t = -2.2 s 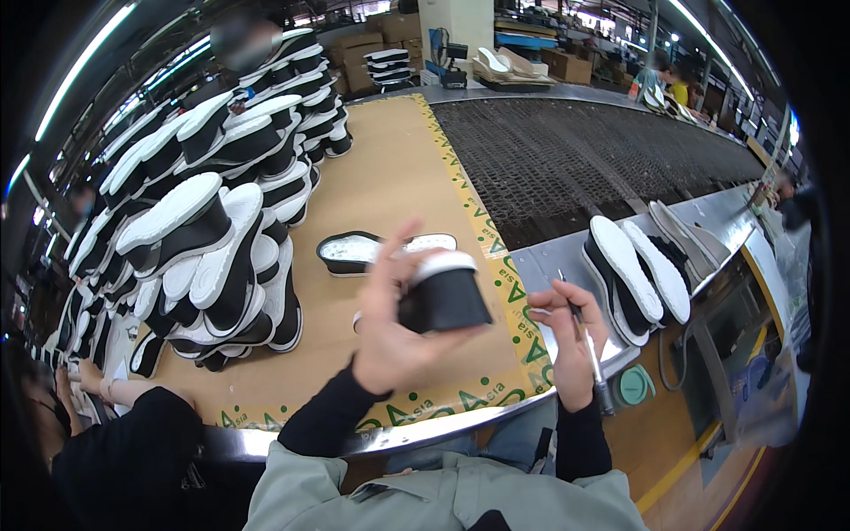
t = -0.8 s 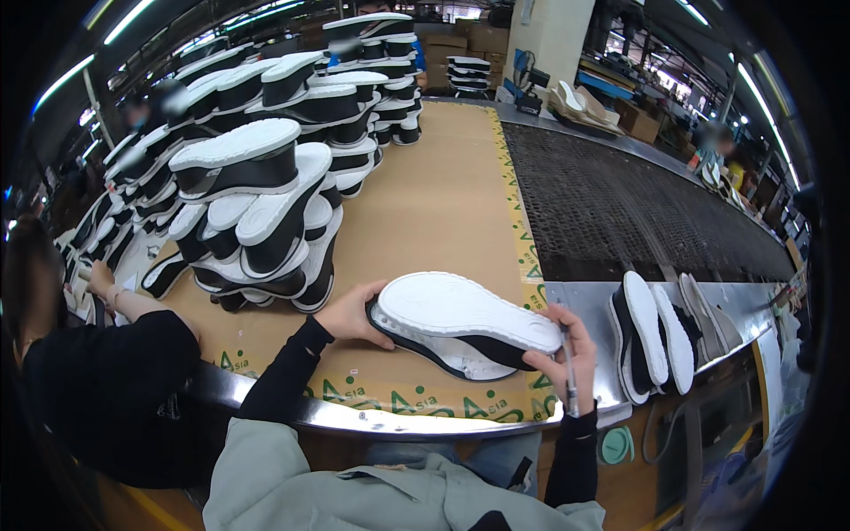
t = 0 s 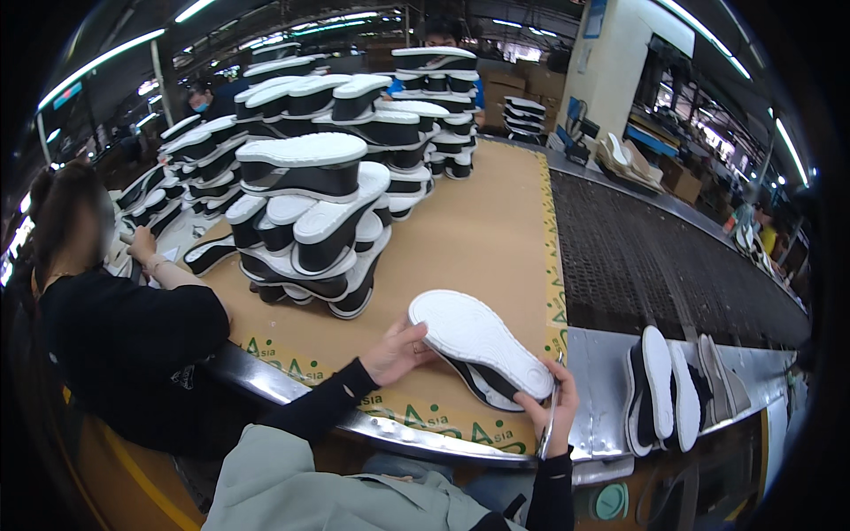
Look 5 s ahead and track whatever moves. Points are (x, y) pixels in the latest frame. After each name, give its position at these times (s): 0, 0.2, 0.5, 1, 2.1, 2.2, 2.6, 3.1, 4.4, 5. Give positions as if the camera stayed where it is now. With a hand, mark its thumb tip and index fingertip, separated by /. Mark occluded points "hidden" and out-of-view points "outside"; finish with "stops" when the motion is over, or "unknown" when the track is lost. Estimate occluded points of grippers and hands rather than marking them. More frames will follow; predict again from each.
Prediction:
black and white wedge sole: (481, 345) (475, 349) (389, 289) (262, 187) (275, 180) (282, 176) (301, 162) (315, 154) stops
black and white wedge sole: (475, 380) (477, 386) (399, 341) (264, 221) (285, 215) (291, 210) (307, 194) (326, 181) stops
black and white wedge sole: (655, 385) (655, 385) (655, 385) (655, 385) (655, 385) (655, 385) (655, 385) (655, 385) (597, 364) (496, 375)
clear pen with black grip: (550, 414) (552, 427) (558, 430) (553, 430) (549, 427) (548, 427) (549, 428) (549, 425) (634, 448) (560, 392)
left hand: (429, 335)/(434, 305) (442, 323)/(437, 308) (320, 248)/(327, 232) (207, 171)/(214, 180) (283, 222)/(210, 179) (289, 217)/(217, 172) (306, 200)/(240, 154) (332, 189)/(264, 136) (516, 366)/(529, 305) (489, 372)/(512, 334)
right hand: (516, 398)/(545, 362) (516, 404)/(543, 368) (536, 404)/(545, 375) (526, 413)/(538, 378) (519, 416)/(534, 383) (518, 416)/(533, 384) (520, 416)/(535, 383) (519, 415)/(535, 383) (629, 398)/(632, 391) (537, 364)/(540, 346)

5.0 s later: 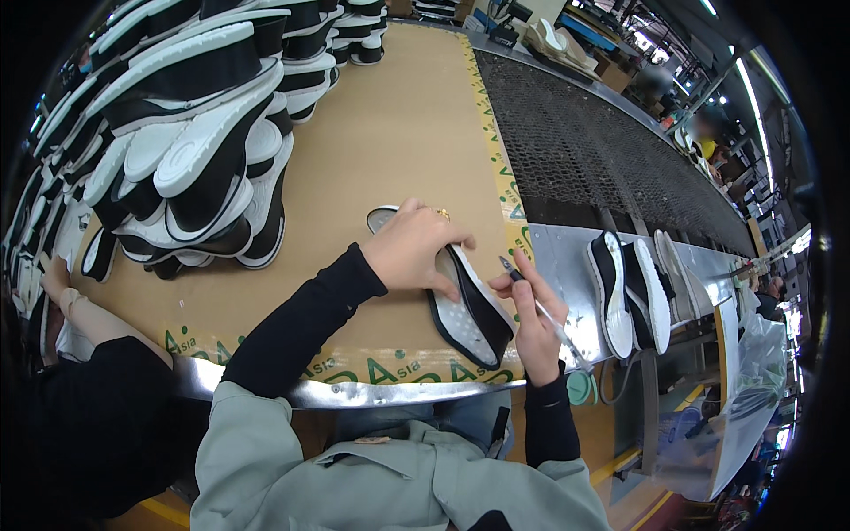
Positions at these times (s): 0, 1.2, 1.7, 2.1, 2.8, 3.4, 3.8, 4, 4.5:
black and white wedge sole: (458, 295) (457, 298) (462, 299) (444, 272) (574, 303) (518, 268) (509, 265) (507, 266) (486, 257)
clear pen with black grip: (545, 313) (563, 360) (551, 385) (545, 384) (620, 388) (556, 381) (541, 391) (548, 391) (534, 389)
left hand: (452, 295)/(472, 245) (452, 302)/(465, 259) (450, 299)/(463, 258) (471, 362)/(504, 320) (556, 350)/(560, 238) (511, 285)/(488, 197) (495, 247)/(482, 190) (489, 241)/(478, 187) (462, 200)/(467, 177)
right hand: (513, 283)/(511, 257) (516, 332)/(515, 327) (518, 355)/(520, 352) (512, 351)/(515, 341) (593, 323)/(609, 320) (532, 306)/(549, 303) (507, 331)/(521, 326) (514, 342)/(525, 338) (504, 339)/(516, 337)

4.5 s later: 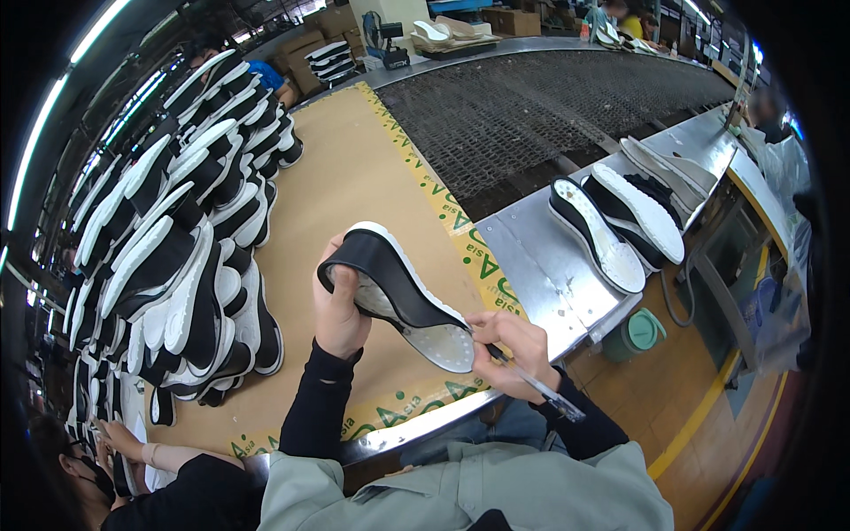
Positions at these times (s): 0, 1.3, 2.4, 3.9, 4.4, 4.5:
black and white wedge sole: (396, 295) (395, 291) (410, 320) (351, 255) stops
black and white wedge sole: (596, 235) (596, 235) (596, 235) (543, 299) (427, 340) (425, 343)
clear pen with black grip: (529, 378) (649, 298) (559, 343) (629, 310) (516, 306) (525, 315)
left hand: (335, 271)/(362, 237) (335, 256)/(348, 217) (417, 352)/(388, 253) (414, 304)/(375, 226) (389, 309)/(382, 266) (387, 311)/(379, 275)
right hand: (479, 345)/(483, 340) (625, 257)/(628, 231) (468, 301)/(468, 298) (591, 221)/(597, 193) (439, 281)/(431, 234) (461, 296)/(454, 255)

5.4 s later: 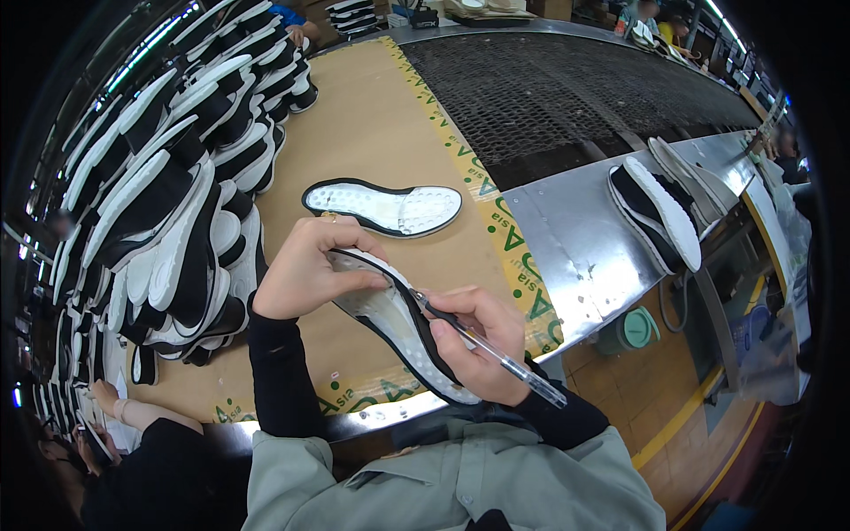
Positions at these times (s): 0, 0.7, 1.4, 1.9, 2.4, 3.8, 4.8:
black and white wedge sole: (402, 323) (397, 326) (400, 324) (411, 325) (404, 328) (404, 335) (383, 316)
clear pen with black grip: (489, 348) (490, 357) (516, 388) (552, 392) (525, 378) (540, 401) (535, 403)
left hand: (378, 285)/(378, 262) (379, 290)/(378, 265) (380, 286)/(377, 261) (377, 282)/(375, 258) (379, 292)/(376, 267) (357, 303)/(366, 277) (453, 393)/(460, 345)
right hand: (438, 324)/(434, 302) (440, 330)/(439, 313) (474, 366)/(472, 351) (507, 378)/(509, 366) (469, 360)/(468, 349) (495, 383)/(500, 373) (488, 374)/(495, 363)

